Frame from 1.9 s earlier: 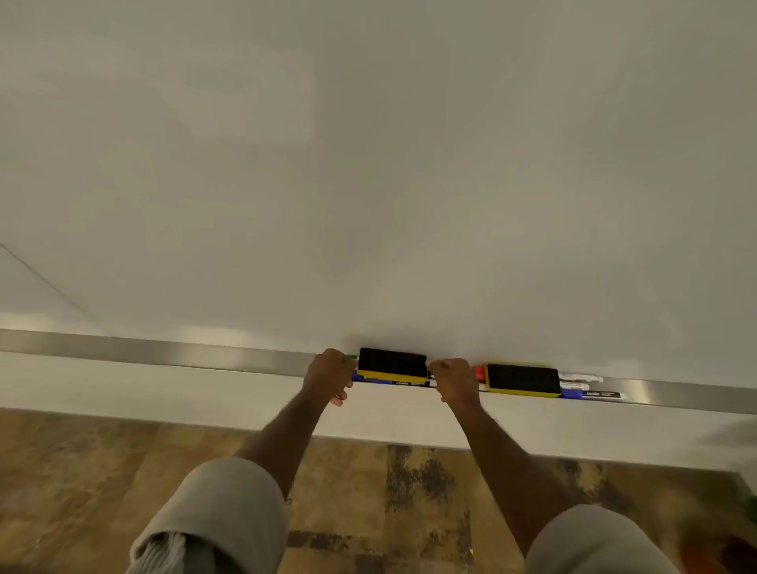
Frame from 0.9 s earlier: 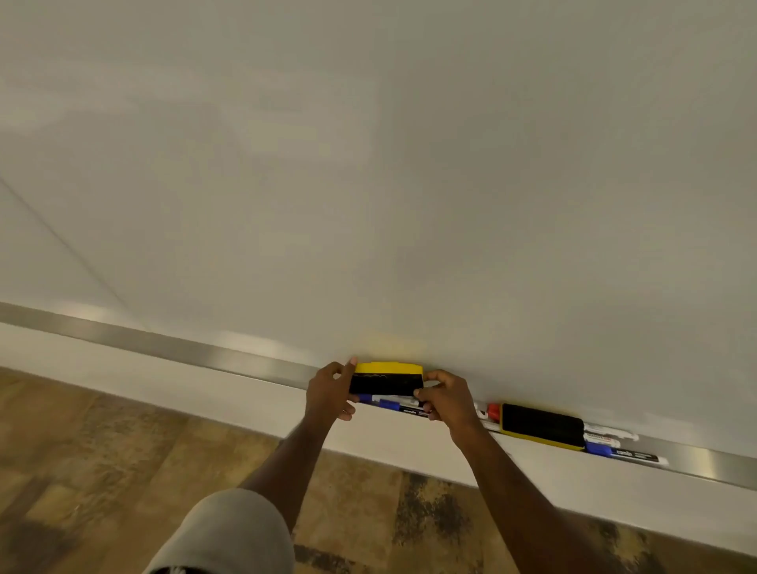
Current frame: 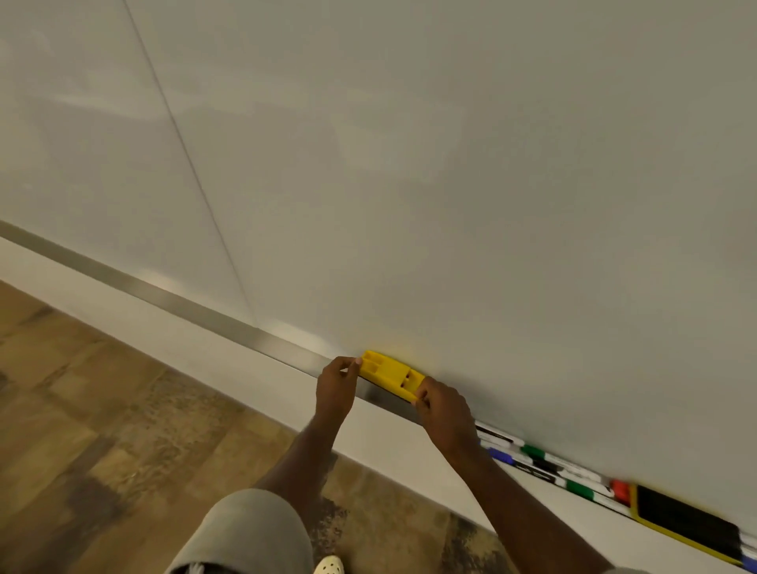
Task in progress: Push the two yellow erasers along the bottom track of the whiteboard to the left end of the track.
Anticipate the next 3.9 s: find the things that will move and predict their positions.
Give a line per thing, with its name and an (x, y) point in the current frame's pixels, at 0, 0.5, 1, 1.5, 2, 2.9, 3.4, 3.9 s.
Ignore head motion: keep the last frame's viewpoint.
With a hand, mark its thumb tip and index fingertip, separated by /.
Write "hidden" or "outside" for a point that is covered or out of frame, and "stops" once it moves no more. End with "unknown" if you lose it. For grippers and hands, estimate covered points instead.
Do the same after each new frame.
yellow eraser with black felt: (392, 374) (316, 359) (300, 360) (294, 356) (287, 352) stops
yellow eraser with black felt: (686, 523) (686, 523) (686, 523) (686, 523) (686, 523) (685, 520) (680, 518) (654, 488)
left hand: (357, 359)/(357, 365) (270, 336)/(273, 340) (257, 335)/(260, 336) (256, 342)/(255, 337) (377, 381)/(374, 376) (632, 495)/(620, 506) (650, 509)/(634, 517) (600, 440)/(603, 479)
right hand: (416, 395)/(421, 397) (323, 360)/(327, 366) (304, 357)/(308, 362) (307, 357)/(309, 357) (396, 383)/(404, 394) (754, 535)/(743, 547) (732, 526)/(731, 552) (725, 499)/(724, 506)

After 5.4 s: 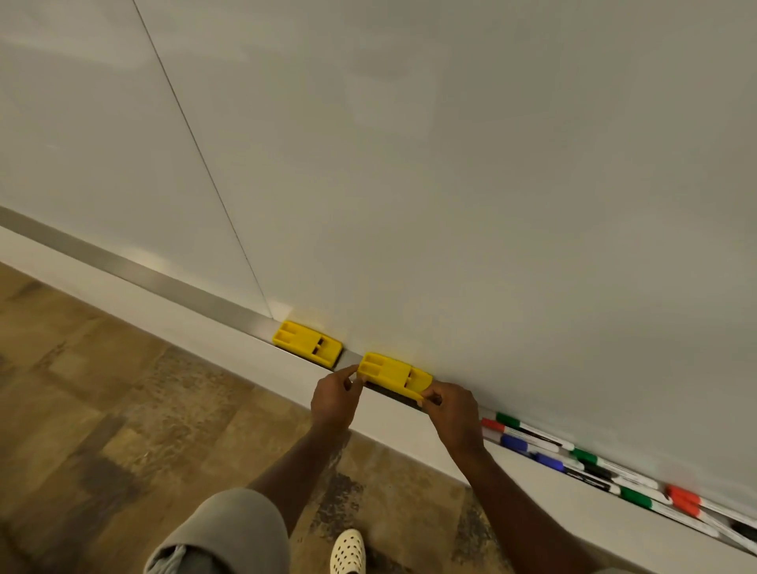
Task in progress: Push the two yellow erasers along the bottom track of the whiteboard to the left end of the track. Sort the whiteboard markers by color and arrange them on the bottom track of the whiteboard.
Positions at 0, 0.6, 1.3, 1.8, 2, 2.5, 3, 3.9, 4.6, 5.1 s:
yellow eraser with black felt: (395, 375) (371, 368) (359, 366) stops
red-capped marker: (520, 437) (520, 437) (520, 437) (520, 437) (545, 445) (493, 426) (467, 422) (456, 419) (455, 418) (435, 412)
red-capped marker: (707, 504) (707, 504) (707, 504) (707, 504) (707, 504) (707, 504) (703, 502) (702, 505) (619, 437) (485, 395)
red-capped marker: (713, 522) (713, 522) (713, 522) (713, 522) (713, 522) (713, 522) (699, 511) (692, 511) (616, 458) (485, 412)
left hand: (364, 373)/(360, 365) (334, 371)/(332, 359) (377, 377)/(381, 367) (524, 433)/(525, 430) (522, 439)/(523, 433) (465, 432)/(474, 429) (442, 434)/(452, 431) (439, 432)/(445, 431) (430, 417)/(438, 414) (404, 409)/(406, 413)
right hand: (419, 399)/(422, 401) (390, 391)/(392, 395) (436, 399)/(426, 395) (599, 475)/(589, 467) (692, 519)/(681, 507) (756, 540)/(743, 530) (741, 535)/(739, 525) (728, 532)/(730, 512) (646, 476)/(645, 449) (503, 424)/(498, 398)

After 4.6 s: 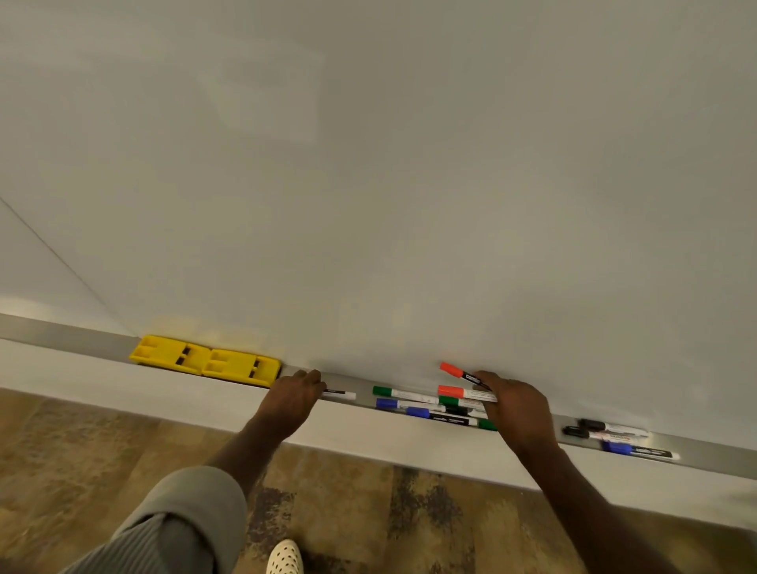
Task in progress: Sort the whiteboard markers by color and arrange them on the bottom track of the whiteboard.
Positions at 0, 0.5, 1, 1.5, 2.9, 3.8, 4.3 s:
red-capped marker: (334, 394) (319, 394) (300, 391) stops
red-capped marker: (464, 375) (357, 367) (306, 376) (304, 384) stops
red-capped marker: (467, 394) (359, 382) (306, 385) (321, 377) (304, 376) stops
green-capped marker: (406, 395) (406, 395) (406, 395) (406, 395) (406, 395) (470, 406) (487, 409)
green-capped marker: (488, 425) (488, 425) (488, 425) (488, 425) (488, 425) (540, 435) (560, 440)
left hand: (304, 398)/(314, 393) (280, 396)/(282, 399) (261, 359)/(266, 357) (292, 373)/(292, 369) (348, 395)/(354, 390) (443, 429)/(448, 412) (464, 418)/(467, 410)
right hand: (481, 401)/(478, 379) (367, 387)/(363, 365) (318, 381)/(318, 375) (320, 377)/(323, 369) (470, 393)/(466, 380) (565, 438)/(554, 426) (583, 444)/(575, 430)

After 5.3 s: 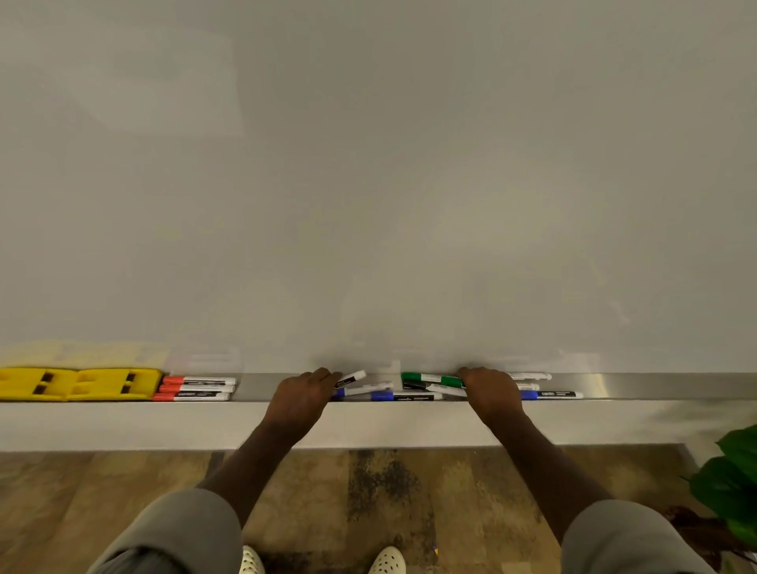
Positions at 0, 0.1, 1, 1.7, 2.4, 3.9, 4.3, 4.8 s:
green-capped marker: (349, 379) (343, 380) (114, 398) (270, 375) (259, 385) (268, 386) stops
green-capped marker: (431, 378) (431, 378) (310, 386) (340, 379) (302, 375) (277, 378) stops
green-capped marker: (454, 382) (455, 383) (266, 394) stops
blue-capped marker: (362, 389) (362, 389) (362, 389) (362, 389) (362, 389) (362, 389) (362, 389) (406, 396)
left hand: (320, 403)/(334, 383) (314, 406)/(327, 386) (98, 418)/(99, 410) (249, 380)/(256, 376) (219, 391)/(237, 380) (221, 383)/(236, 374) (356, 398)/(358, 380) (387, 411)/(387, 395)
right hand: (466, 387)/(462, 377) (468, 387)/(463, 376) (306, 390)/(302, 389) (319, 384)/(317, 375) (289, 380)/(282, 369) (347, 370)/(337, 360) (443, 378)/(434, 364) (556, 402)/(540, 387)

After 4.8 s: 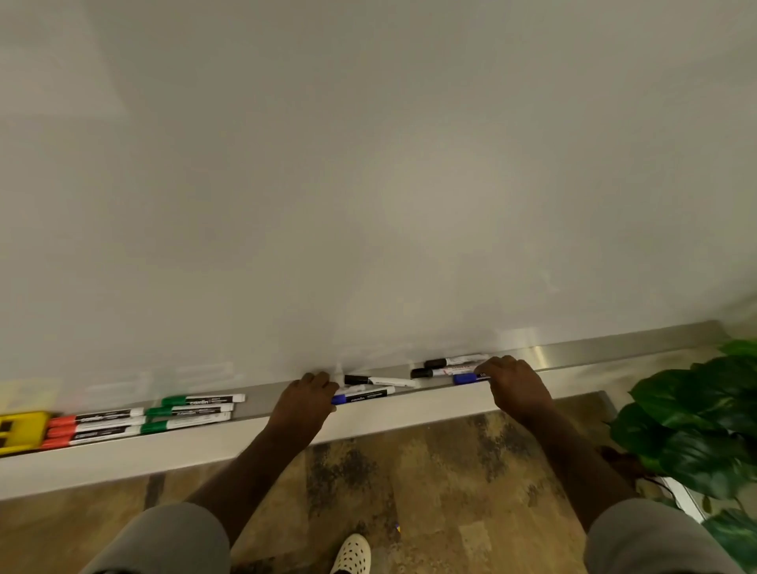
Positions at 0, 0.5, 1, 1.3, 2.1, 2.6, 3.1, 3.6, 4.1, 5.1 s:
blue-capped marker: (354, 389) (352, 389) (334, 391) (325, 398) (155, 422) (165, 406) (240, 394) (309, 382) (282, 388) (282, 388)
blue-capped marker: (362, 395) (360, 395) (352, 397) (347, 398) (174, 424) (168, 416) (268, 402) stops
blue-capped marker: (475, 378) (487, 377) (495, 363) (469, 354) (276, 407) (236, 423) (257, 414) stops
black-capped marker: (445, 372) (445, 372) (445, 372) (445, 372) (445, 372) (445, 372) (445, 372) (445, 372) (445, 372) (473, 359)
left hand: (329, 416)/(328, 399) (335, 406)/(328, 389) (319, 417)/(317, 397) (308, 416)/(305, 403) (148, 430)/(149, 416) (155, 414)/(158, 402) (236, 407)/(231, 390) (277, 400)/(298, 382) (344, 398)/(358, 385) (356, 404)/(366, 400)
right hand: (493, 383)/(478, 370) (494, 378)/(490, 369) (501, 371)/(497, 359) (486, 363)/(478, 347) (307, 399)/(301, 390) (282, 395)/(274, 391) (355, 387)/(343, 378) (389, 384)/(374, 372) (452, 367)/(442, 356) (481, 363)/(478, 355)

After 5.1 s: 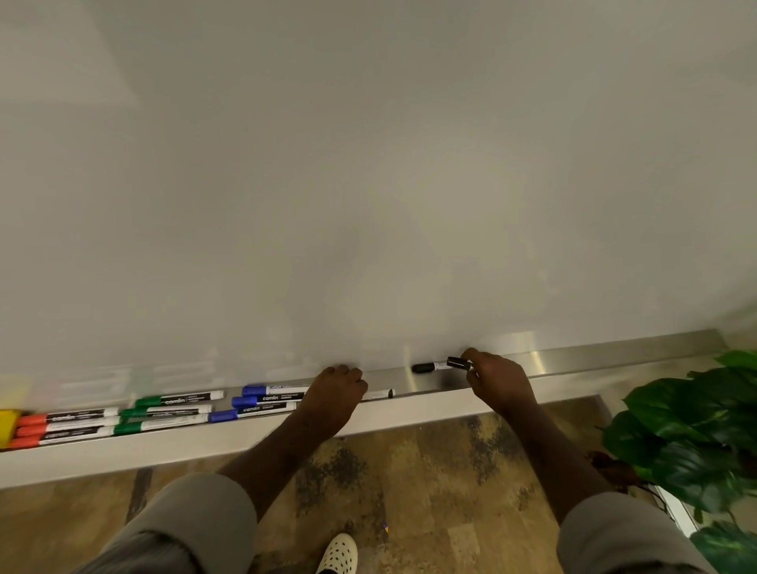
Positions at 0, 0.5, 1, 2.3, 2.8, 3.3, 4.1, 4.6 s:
black-capped marker: (371, 395) (358, 399) (352, 401) (324, 408) stops
black-capped marker: (435, 367) (419, 373) (400, 360) (326, 397) (349, 396) (332, 405) (316, 436) (316, 436)
black-capped marker: (462, 365) (441, 374) (426, 367) (389, 385) (419, 383) (361, 379) (332, 389) (365, 396)
left hand: (340, 408)/(349, 405) (329, 403)/(337, 399) (335, 406)/(335, 391) (311, 398)/(315, 386) (343, 389)/(342, 383) (305, 394)/(307, 394) (265, 410)/(265, 384) (200, 439)/(169, 388)
right hand: (470, 369)/(467, 361) (453, 373)/(448, 362) (439, 366)/(433, 353) (391, 388)/(390, 371) (441, 396)/(428, 375) (389, 387)/(377, 377) (359, 398)/(347, 384) (296, 417)/(290, 392)

